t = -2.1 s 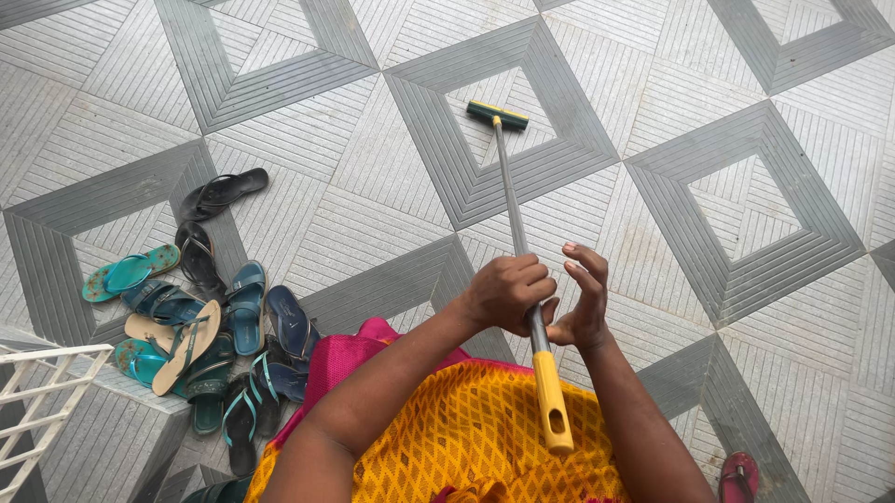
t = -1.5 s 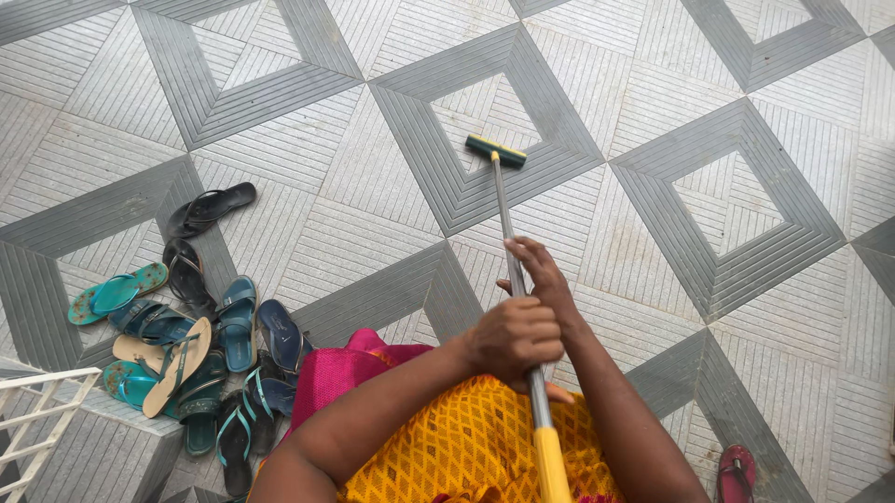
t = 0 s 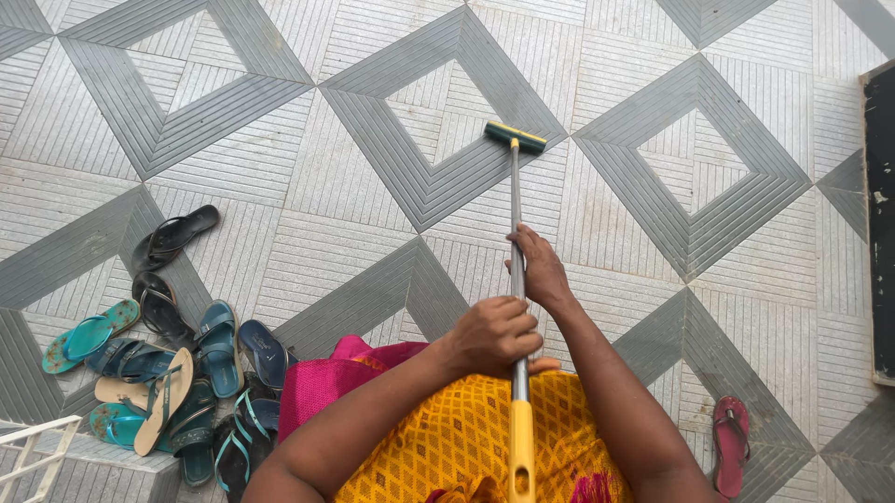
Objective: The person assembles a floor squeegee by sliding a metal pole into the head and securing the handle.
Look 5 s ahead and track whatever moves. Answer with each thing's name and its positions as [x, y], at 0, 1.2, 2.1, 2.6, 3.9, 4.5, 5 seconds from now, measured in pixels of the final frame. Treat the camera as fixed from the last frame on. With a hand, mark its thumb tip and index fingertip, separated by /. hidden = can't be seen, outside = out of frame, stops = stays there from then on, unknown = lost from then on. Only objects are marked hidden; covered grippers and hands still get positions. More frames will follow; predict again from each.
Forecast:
long-handled floor squeegee with yellow grip and green head: [517, 279] [513, 226] [576, 219] [621, 197] [565, 213] [561, 235] [550, 239]
left hand: [555, 371]/[518, 345] [486, 251]/[491, 245] [506, 272]/[507, 258] [516, 262]/[505, 229] [440, 209]/[449, 204] [435, 199]/[441, 195] [429, 219]/[419, 202]
right hand: [506, 263]/[510, 239] [511, 252]/[525, 218] [521, 237]/[535, 218] [543, 233]/[548, 212] [524, 248]/[545, 208] [516, 258]/[532, 213] [548, 245]/[569, 218]

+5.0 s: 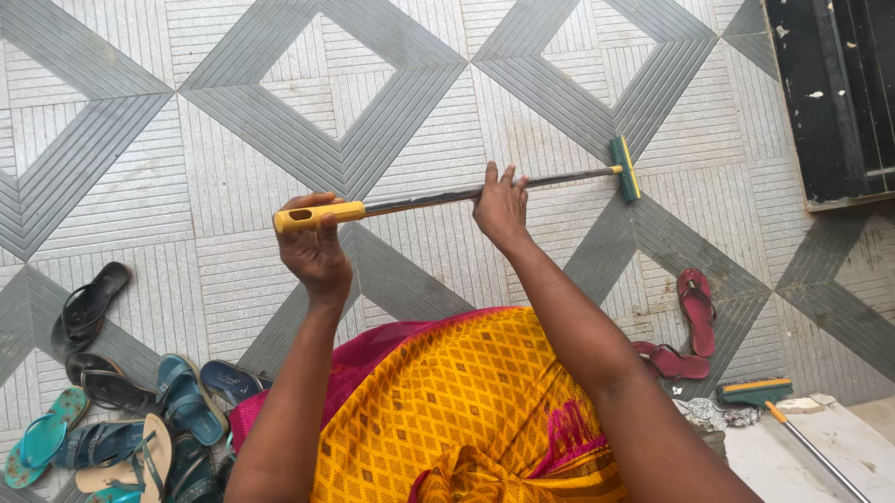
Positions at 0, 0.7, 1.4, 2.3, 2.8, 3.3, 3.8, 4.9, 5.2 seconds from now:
long-handled floor squeegee with yellow grip and green head: [468, 194] [472, 202] [313, 353] [319, 391] [557, 288] [561, 325] [547, 463] [469, 438] [467, 441]
left hand: [319, 219]/[306, 202] [385, 287]/[341, 255] outside outside [523, 393]/[516, 363] [505, 454]/[498, 417] outside outside outside
right hand: [477, 198]/[490, 164] [470, 178]/[481, 179] [302, 340]/[314, 338] [302, 336]/[314, 331] [529, 257]/[533, 254] [540, 291]/[548, 300] [490, 432]/[501, 427] [442, 429]/[443, 421] [422, 371]/[429, 363]

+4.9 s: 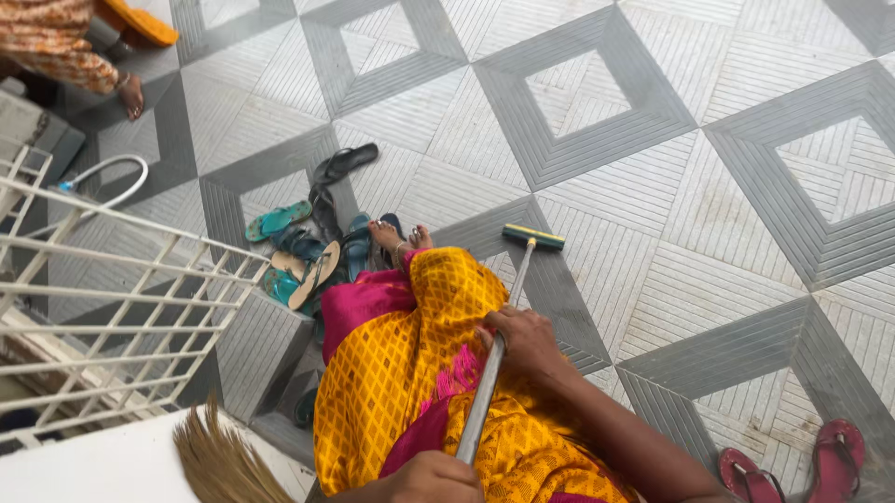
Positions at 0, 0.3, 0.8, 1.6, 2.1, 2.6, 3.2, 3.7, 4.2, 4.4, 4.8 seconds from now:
long-handled floor squeegee with yellow grip and green head: [498, 347] [496, 332] [492, 355] [516, 272] [521, 280] [539, 283] [558, 278] [536, 288] [535, 249] [520, 276] [490, 223]
left hand: outside [513, 499]/[482, 483] [453, 498]/[467, 463] [561, 350]/[547, 355] [567, 362]/[560, 357] [561, 357]/[545, 358] [587, 384]/[562, 391] [562, 408]/[551, 405] [554, 327]/[542, 339] [555, 380]/[536, 388] [518, 285]/[509, 295]
right hand: [480, 333]/[485, 332] [490, 291]/[498, 293] [504, 333]/[506, 325] [507, 255]/[517, 258] [514, 274]/[527, 271] [530, 280]/[542, 278] [549, 253]/[558, 255] [526, 257]/[534, 263] [522, 228]/[527, 230] [502, 255]/[509, 253] [471, 249]/[476, 226]

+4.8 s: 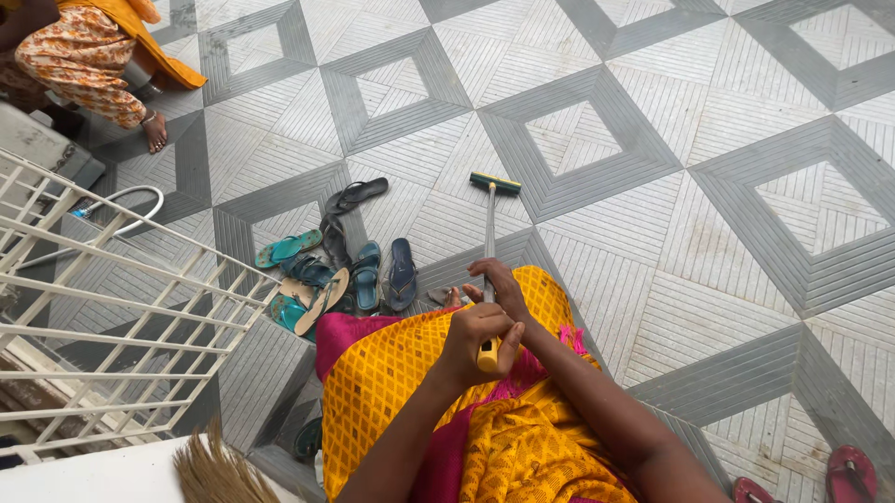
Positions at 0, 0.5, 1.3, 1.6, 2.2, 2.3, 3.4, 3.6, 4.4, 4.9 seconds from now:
long-handled floor squeegee with yellow grip and green head: [489, 265] [474, 340] [449, 357] [449, 262] [439, 310] [437, 296] [437, 249] [435, 280] [436, 274] [443, 257]
left hand: [520, 328]/[511, 337] [515, 457]/[500, 456] outside/[483, 501] [497, 340]/[493, 339] [463, 421]/[461, 411] [463, 383]/[461, 376] [473, 303]/[480, 291] [472, 337]/[478, 325] [470, 338]/[475, 328] [479, 322]/[487, 311]
right hand: [468, 289]/[474, 268] [443, 364]/[471, 370] [416, 393]/[441, 388] [429, 291]/[441, 289] [416, 333]/[440, 336] [418, 308]/[434, 311] [421, 256]/[436, 259] [417, 288]/[435, 291] [416, 289]/[433, 290] [428, 273]/[436, 270]

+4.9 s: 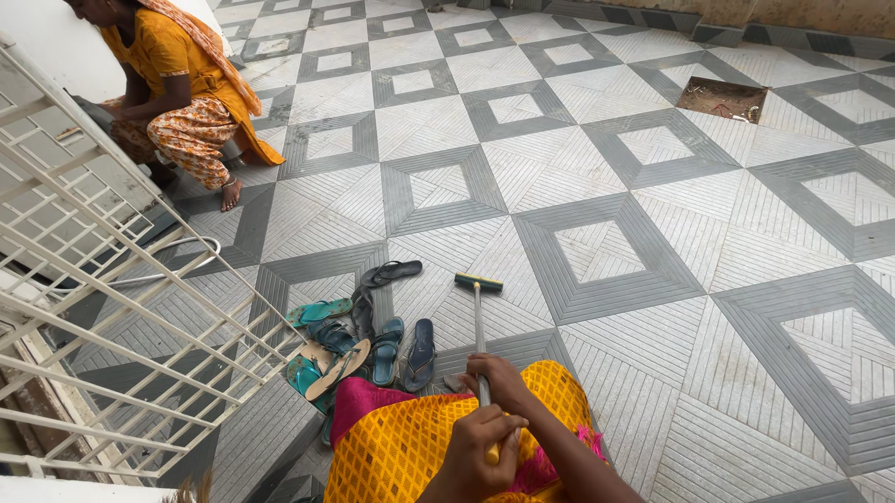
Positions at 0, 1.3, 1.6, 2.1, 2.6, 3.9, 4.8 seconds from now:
long-handled floor squeegee with yellow grip and green head: [482, 363] [471, 410] [482, 359] [494, 408] [529, 359] [577, 381] [607, 385]
left hand: [515, 438]/[525, 427] [481, 487]/[477, 486] [485, 413]/[480, 422] [480, 473]/[476, 480] [510, 407]/[511, 418] [554, 431]/[556, 441] [587, 420]/[589, 431]
right hand: [463, 376]/[471, 375] [449, 432]/[466, 422] [463, 368]/[477, 367] [466, 423]/[487, 425] [507, 372]/[520, 370] [547, 394]/[564, 400] [591, 405]/[591, 400]

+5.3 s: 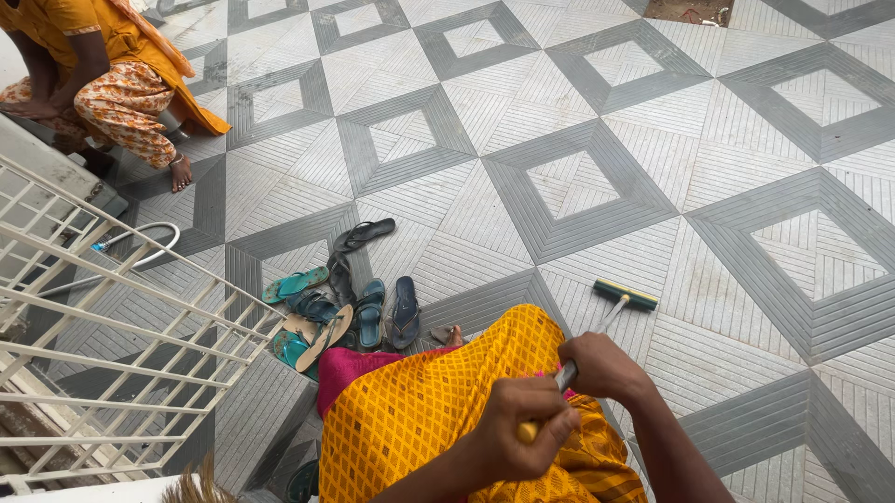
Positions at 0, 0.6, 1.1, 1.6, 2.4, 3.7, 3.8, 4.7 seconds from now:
long-handled floor squeegee with yellow grip and green head: [579, 356] [582, 371] [622, 331] [569, 374] [684, 364] [568, 311] [609, 325] [626, 356]
left hand: [572, 417]/[561, 430] [546, 439]/[541, 452] [576, 358]/[582, 371] [487, 385]/[471, 347] [590, 346]/[576, 325] [495, 302]/[481, 283] [528, 306]/[515, 288] [562, 339]/[542, 303]
right hand: [564, 378]/[571, 371] [574, 391]/[571, 348] [618, 327]/[621, 322] [569, 369]/[577, 364] [684, 362]/[695, 361] [579, 309]/[585, 314] [618, 324]/[625, 329] [630, 357]/[639, 360]

